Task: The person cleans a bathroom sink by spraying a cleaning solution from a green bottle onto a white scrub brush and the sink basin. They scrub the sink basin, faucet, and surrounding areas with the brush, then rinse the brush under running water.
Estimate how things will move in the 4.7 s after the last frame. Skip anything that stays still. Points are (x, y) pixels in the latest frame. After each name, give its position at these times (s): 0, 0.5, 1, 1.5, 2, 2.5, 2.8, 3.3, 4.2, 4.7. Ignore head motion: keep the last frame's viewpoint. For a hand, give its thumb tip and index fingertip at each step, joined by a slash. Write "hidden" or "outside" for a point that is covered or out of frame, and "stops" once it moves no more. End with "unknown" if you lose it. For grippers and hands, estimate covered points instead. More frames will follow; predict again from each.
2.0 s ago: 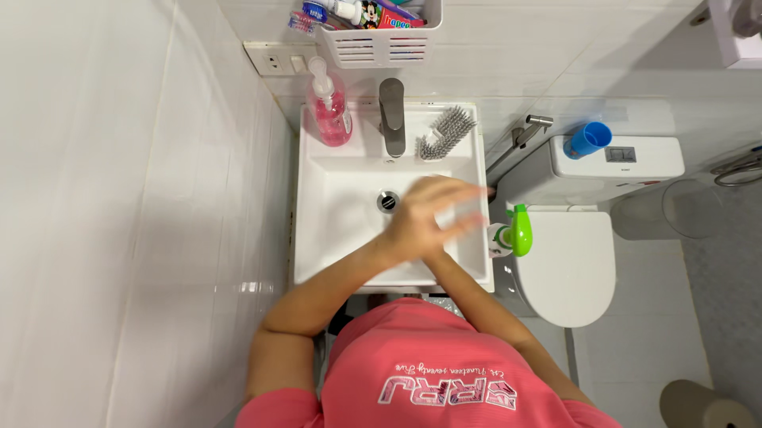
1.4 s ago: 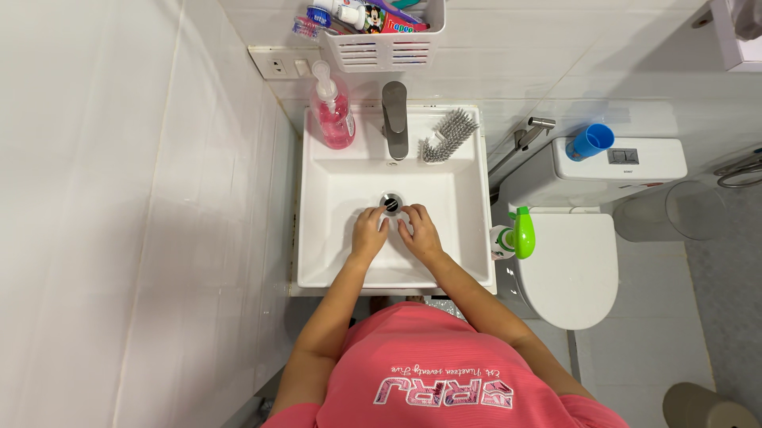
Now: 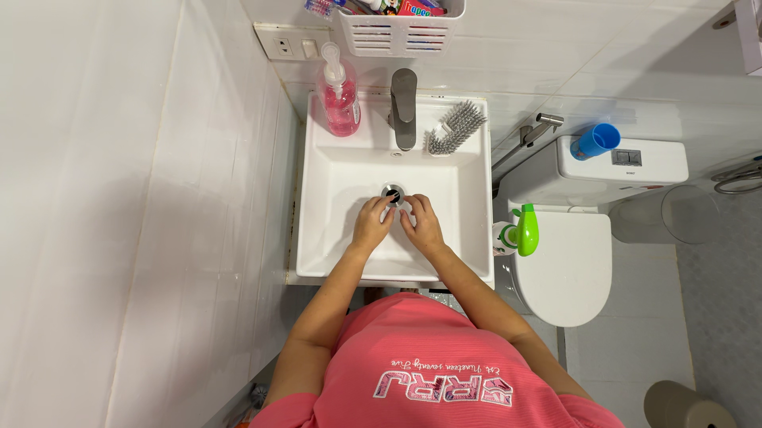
pink soap pump bottle: (341, 102) (343, 102) (341, 92) (374, 139) (581, 223) (671, 202) (670, 169) (653, 144) (644, 139) (644, 139)
left hand: (392, 208)/(391, 196) (356, 133)/(316, 109) (353, 105)/(328, 83) (394, 163)/(346, 133) (580, 256)/(543, 188) (667, 219)/(653, 182) (657, 186)/(652, 157) (641, 165)/(633, 153) (593, 211)/(615, 194) (471, 200)/(480, 187)
right hand: (400, 212)/(404, 197) (353, 132)/(374, 98) (324, 115)/(351, 66) (355, 163)/(378, 115) (561, 240)/(623, 198) (660, 213)/(703, 193) (658, 183)/(694, 161) (650, 157)/(689, 132) (613, 201)/(613, 184) (501, 202)/(514, 190)

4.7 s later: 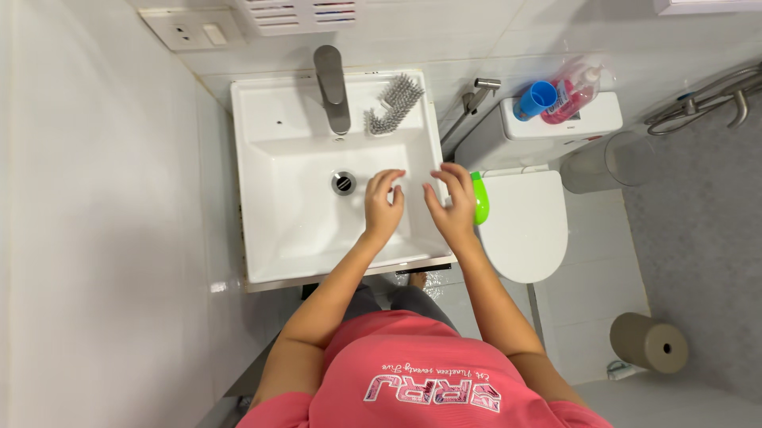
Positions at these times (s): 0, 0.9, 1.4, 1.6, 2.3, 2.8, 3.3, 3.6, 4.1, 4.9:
white scrub brush with grey bristles: (394, 105) (373, 148) (408, 195) (416, 206) (383, 199) (347, 194) (337, 191) (323, 193) (276, 205) (223, 230)
spray bottle with green trigger head: (475, 200) (475, 200) (475, 200) (460, 211) (448, 205) (403, 198) (398, 198) (393, 196) (330, 200) (291, 209)
left hand: (397, 187)/(403, 173) (357, 149)/(375, 151) (412, 208)/(419, 186) (422, 219)/(430, 202) (393, 209)/(383, 182) (358, 206)/(345, 178) (346, 203)/(337, 172) (332, 205)/(323, 173) (290, 214)/(271, 191) (242, 238)/(218, 214)
right hand: (426, 185)/(435, 171) (370, 189)/(375, 164) (457, 223)/(492, 193) (445, 223)/(475, 194) (432, 180)/(437, 153) (389, 169)/(401, 156) (383, 172)/(395, 157) (376, 173)/(387, 159) (306, 190)/(307, 169) (267, 210)/(263, 195)

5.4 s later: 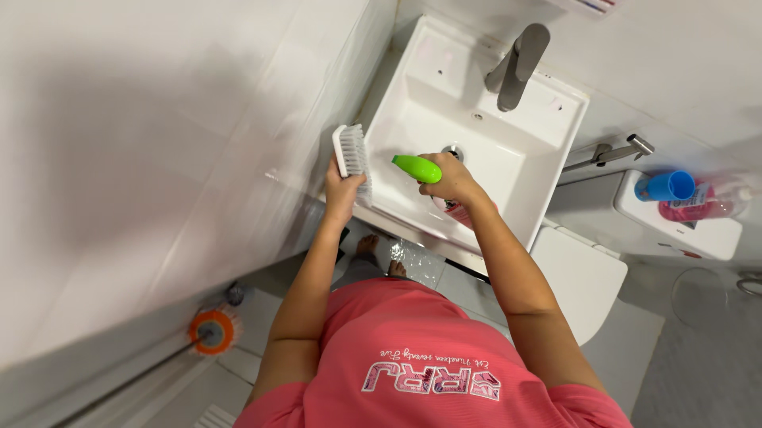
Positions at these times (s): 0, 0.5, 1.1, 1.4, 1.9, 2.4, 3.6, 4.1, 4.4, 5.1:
white scrub brush with grey bristles: (351, 159) (369, 195) (435, 190) (453, 192) (475, 195) (495, 216) (560, 231) (558, 223) (548, 219) (579, 145)
spray bottle with green trigger head: (438, 187) (481, 226) (536, 256) (538, 255) (566, 279) (544, 337) (593, 249) (594, 237) stops
left hand: (363, 175)/(350, 147) (380, 206)/(367, 178) (442, 204)/(439, 175) (457, 206)/(458, 177) (477, 210)/(483, 181) (495, 232)/(502, 205) (559, 247)/(567, 222) (573, 233)/(565, 216) (554, 222)/(555, 206) (532, 171)/(528, 163)
right hand: (423, 191)/(415, 170) (452, 228)/(436, 201) (515, 238)/(521, 214) (521, 239)/(533, 213) (553, 254)/(565, 235) (526, 317)/(540, 294) (579, 231)/(610, 230) (578, 268)/(617, 256) (568, 245)/(574, 232) (569, 154)/(593, 140)

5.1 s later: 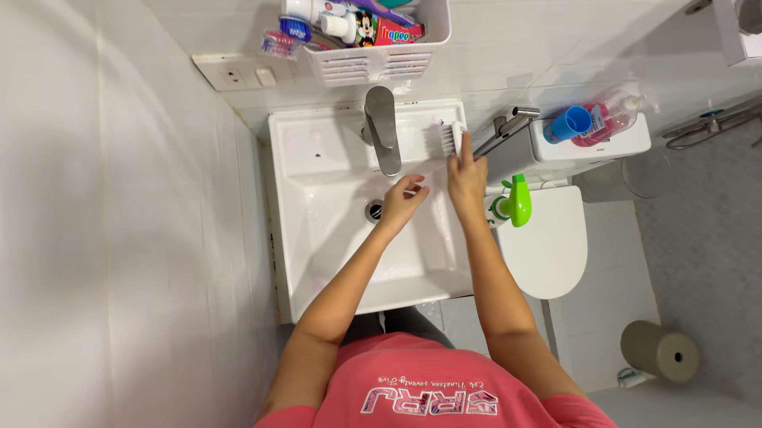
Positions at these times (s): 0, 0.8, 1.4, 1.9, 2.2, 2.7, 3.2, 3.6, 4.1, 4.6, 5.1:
white scrub brush with grey bristles: (454, 143) (415, 126) (417, 156) (336, 136) (315, 156) (304, 156) (322, 134) (334, 138) (426, 140) (451, 128) (431, 151)
left hand: (427, 188)/(423, 179) (401, 185)/(402, 176) (386, 196)/(387, 186) (337, 215)/(335, 201) (326, 217)/(324, 206) (328, 212)/(327, 198) (341, 211)/(340, 197) (337, 213)/(339, 197) (350, 212)/(354, 200) (377, 205)/(381, 194) (356, 223)/(357, 209)
right hand: (449, 155)/(462, 132) (416, 150)/(421, 122) (411, 178)/(412, 150) (337, 165)/(324, 137) (327, 177)/(305, 151) (320, 176)/(295, 152) (325, 161)/(319, 132) (341, 164)/(337, 130) (415, 161)/(417, 130) (432, 150)/(442, 120) (427, 171)/(435, 146)

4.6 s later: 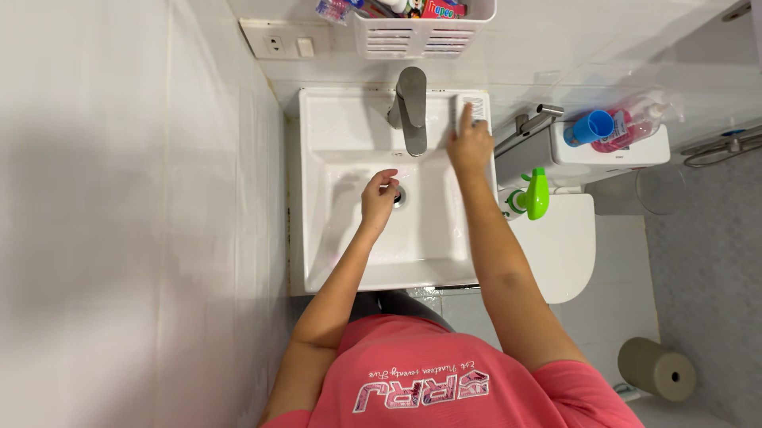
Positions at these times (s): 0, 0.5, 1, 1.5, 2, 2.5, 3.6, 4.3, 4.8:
white scrub brush with grey bristles: (470, 117) (449, 138) (340, 157) (334, 175) (324, 201) (352, 179) (354, 165) (477, 193) (493, 213)
left hand: (393, 186)/(397, 175) (370, 202)/(372, 189) (352, 219)/(351, 204) (339, 224)/(337, 213) (337, 243)/(332, 231) (354, 236)/(351, 223) (367, 213)/(369, 198) (427, 220)/(434, 209) (443, 219)/(449, 211)
right hand: (449, 137)/(463, 108) (443, 158)/(454, 131) (366, 173)/(341, 170) (339, 200)/(332, 170) (322, 215)/(335, 177) (365, 204)/(353, 176) (377, 179)/(351, 175) (477, 205)/(472, 185) (492, 228)/(485, 208)

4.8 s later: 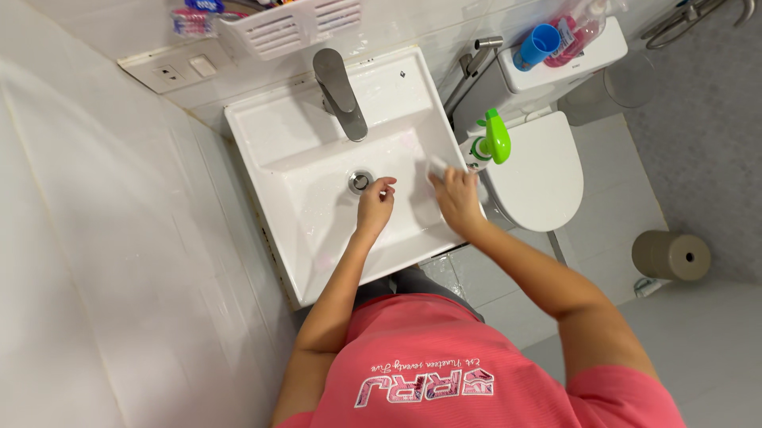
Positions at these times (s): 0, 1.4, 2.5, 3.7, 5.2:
white scrub brush with grey bristles: (441, 172) (337, 223) (313, 212) (330, 248) (449, 214)
left hand: (390, 193)/(395, 182) (315, 222)/(312, 210) (300, 254)/(295, 243) (297, 246)/(295, 233) (449, 194)/(448, 183)
right hand: (444, 187)/(432, 170) (345, 238)/(320, 222) (327, 227)/(311, 195) (350, 256)/(315, 237) (466, 226)/(456, 199)

